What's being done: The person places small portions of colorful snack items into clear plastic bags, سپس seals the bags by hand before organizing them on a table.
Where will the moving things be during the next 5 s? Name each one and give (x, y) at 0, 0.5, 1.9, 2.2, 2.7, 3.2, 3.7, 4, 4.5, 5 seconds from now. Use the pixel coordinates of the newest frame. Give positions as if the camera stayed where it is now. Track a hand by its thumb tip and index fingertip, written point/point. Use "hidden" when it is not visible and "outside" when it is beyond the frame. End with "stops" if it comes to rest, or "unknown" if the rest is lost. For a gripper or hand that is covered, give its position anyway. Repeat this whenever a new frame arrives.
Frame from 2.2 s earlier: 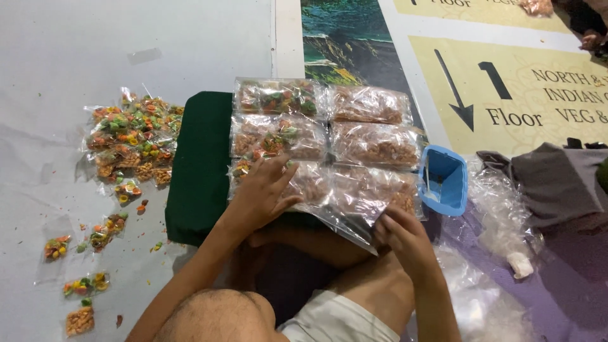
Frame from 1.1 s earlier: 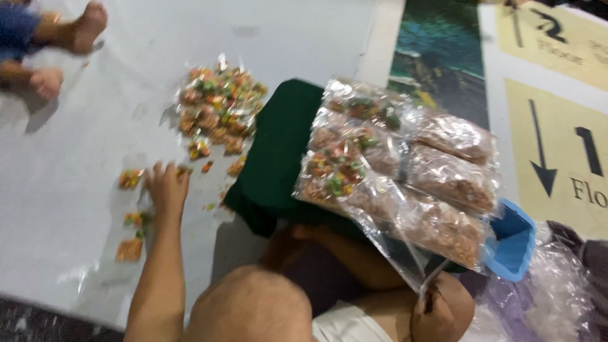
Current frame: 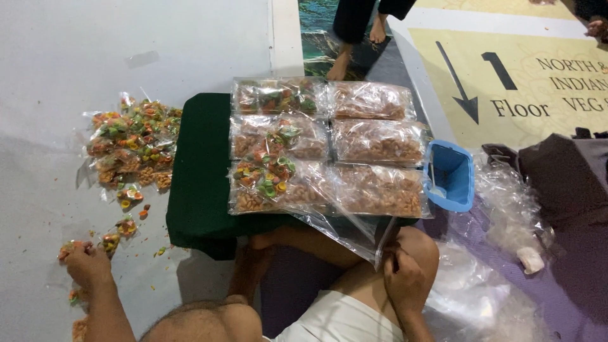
small packet of colorful snacks: (108, 243) (107, 251) (283, 169) (344, 207) (353, 222) (363, 203) (355, 203) (359, 201) (356, 212) (370, 218)
left hand: (96, 247)/(91, 243) (100, 253)/(95, 250) (245, 165)/(296, 160) (333, 205)/(368, 201) (359, 204)/(362, 161) (359, 206)/(360, 197) (351, 191)/(353, 190) (362, 200)/(359, 192) (349, 204)/(360, 195) (366, 231)/(377, 208)
right hand: (390, 256)/(389, 254) (389, 256)/(389, 252) (422, 266)/(410, 258) (359, 235)/(370, 201) (363, 220)/(357, 216) (374, 205)/(370, 195) (369, 200)/(361, 195) (366, 194)/(361, 191) (361, 209)/(364, 201) (380, 215)/(379, 211)

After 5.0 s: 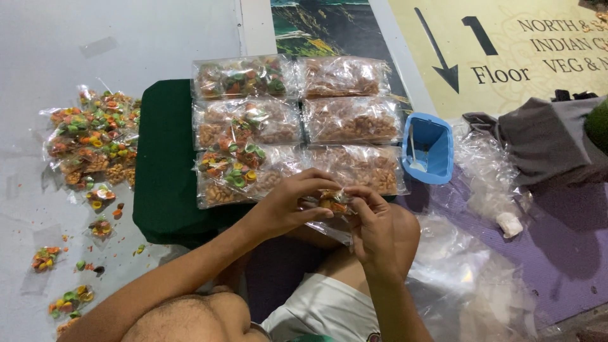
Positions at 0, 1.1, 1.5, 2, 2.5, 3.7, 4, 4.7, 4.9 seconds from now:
large clear plastic bag with colorful snack packets: (268, 173) (279, 182) (278, 178) (272, 172) (267, 168) (278, 172) (279, 175) (275, 168) (270, 173)
small packet of colorful snacks: (333, 202) (382, 205) (372, 205) (362, 197) (288, 153) (262, 138) hidden hidden hidden
left hand: (331, 215)/(341, 190) (366, 223)/(347, 198) (345, 213)/(348, 200) (341, 205)/(342, 195) (341, 196)/(340, 177) (248, 138)/(257, 130) (269, 153)/(272, 138) (223, 136)/(230, 134) (91, 159)/(111, 149)
right hand: (349, 196)/(348, 192) (396, 205)/(398, 201) (385, 208)/(385, 199) (372, 203)/(374, 197) (302, 170)/(305, 156) (287, 152)/(264, 138) (290, 157)/(274, 139) (363, 256)/(353, 255) (365, 246)/(354, 246)

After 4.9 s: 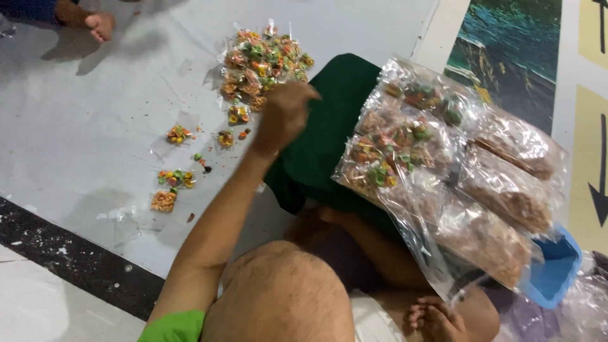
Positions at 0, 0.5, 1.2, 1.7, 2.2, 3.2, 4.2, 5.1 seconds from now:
large clear plastic bag with colorful snack packets: (410, 195) (410, 195) (410, 195) (410, 195) (410, 195) (410, 195) (410, 195) (395, 195)
small packet of colorful snacks: (225, 139) (227, 138) (216, 130) (226, 111) (366, 128) (405, 219) (438, 234) (509, 288)
left hand: (298, 94)/(317, 96) (229, 149)/(231, 131) (215, 131)/(216, 126) (220, 108)/(224, 106) (376, 136)/(366, 125) (420, 209)/(429, 205) (441, 233)/(443, 227) (461, 283)/(474, 251)
right hand: (431, 308)/(418, 300) (435, 306)/(424, 298) (433, 302)/(422, 299) (429, 303)/(420, 296) (399, 245)/(397, 226) (421, 221)/(427, 217) (436, 244)/(451, 230) (524, 301)/(524, 291)

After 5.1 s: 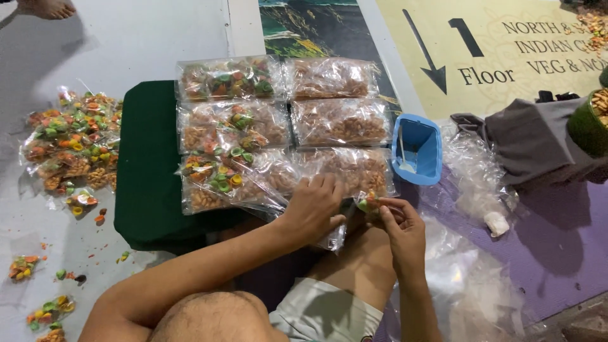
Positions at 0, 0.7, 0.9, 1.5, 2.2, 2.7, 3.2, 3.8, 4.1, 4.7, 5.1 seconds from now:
large clear plastic bag with colorful snack packets: (261, 182) (265, 182) (264, 181) (257, 176) (271, 180) (272, 179) (273, 188) (270, 193) (259, 199) (252, 210) (241, 214)
small packet of colorful snacks: (369, 203) (346, 191) (334, 188) (273, 131) hidden hidden (261, 132) hidden hidden hidden hidden
left hand: (343, 221)/(336, 190) (333, 191)/(327, 186) (336, 188)/(323, 183) (335, 187)/(324, 180) (279, 144)/(272, 149) (272, 161)/(270, 130) (261, 200)/(263, 177) (220, 203)/(229, 187) (196, 207)/(206, 189) (203, 215)/(208, 195) (181, 209)/(198, 196)
right hand: (382, 206)/(380, 197) (351, 193)/(351, 188) (334, 187)/(332, 179) (283, 134)/(282, 123) (266, 143)/(261, 125) (262, 156)/(260, 118) (376, 211)/(374, 208) (328, 237)/(328, 239) (320, 250)/(317, 256) (322, 246)/(319, 238) (297, 219)/(293, 199)

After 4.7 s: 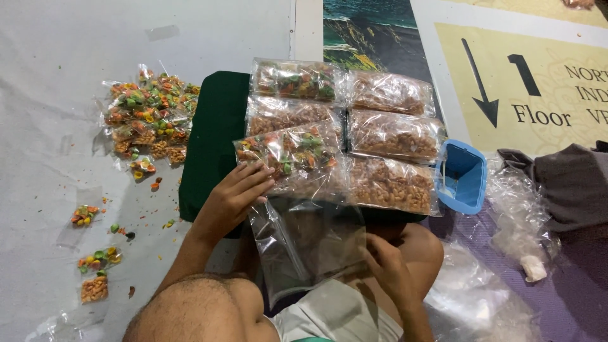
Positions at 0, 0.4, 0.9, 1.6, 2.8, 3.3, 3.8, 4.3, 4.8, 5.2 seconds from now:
large clear plastic bag with colorful snack packets: (299, 204) (292, 205) (284, 200) (288, 185) (280, 163) (281, 156) (280, 159) (280, 160) (284, 145) (290, 148)
left hand: (265, 197)/(275, 180) (253, 187)/(268, 179) (243, 173)/(262, 169) (240, 166)/(251, 165) (228, 152)/(236, 159) (229, 152)/(227, 158) (232, 156)/(226, 154) (238, 148)/(232, 135) (230, 130)/(237, 131) (242, 152)/(249, 151)
right hand: (361, 250)/(359, 243) (347, 219)/(348, 199) (341, 191)/(327, 182) (347, 175)/(332, 166) (335, 148)/(332, 147) (326, 151)/(330, 150) (326, 145)/(331, 142) (325, 141)/(325, 144) (346, 137)/(348, 141) (349, 155)/(347, 154)

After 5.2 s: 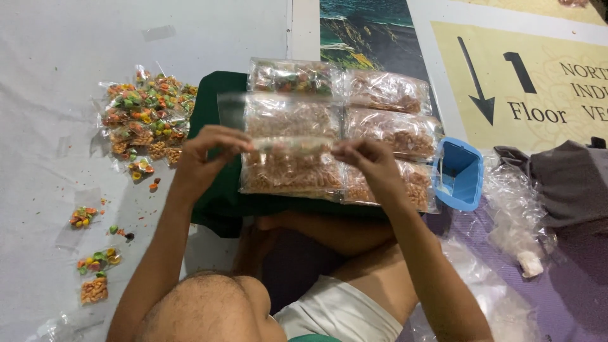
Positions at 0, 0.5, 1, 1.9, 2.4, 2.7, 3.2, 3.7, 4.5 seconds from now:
large clear plastic bag with colorful snack packets: (288, 144) (289, 176) (291, 171) (291, 157) (291, 146) (290, 122) (292, 115) (293, 114) (297, 115)
left hand: (241, 149)/(247, 147) (240, 181)/(241, 187) (246, 168)/(247, 168) (248, 161)/(251, 152) (256, 154)/(254, 141) (257, 123)/(253, 128) (255, 97)/(242, 102) (290, 111)/(289, 96) (298, 117)/(293, 96)
right hand: (346, 151)/(344, 149) (340, 175)/(338, 179) (335, 176)/(335, 167) (338, 173)/(335, 162) (336, 147)/(335, 146) (345, 132)/(339, 131) (333, 105)/(339, 106) (300, 115)/(307, 94) (297, 118)/(306, 100)

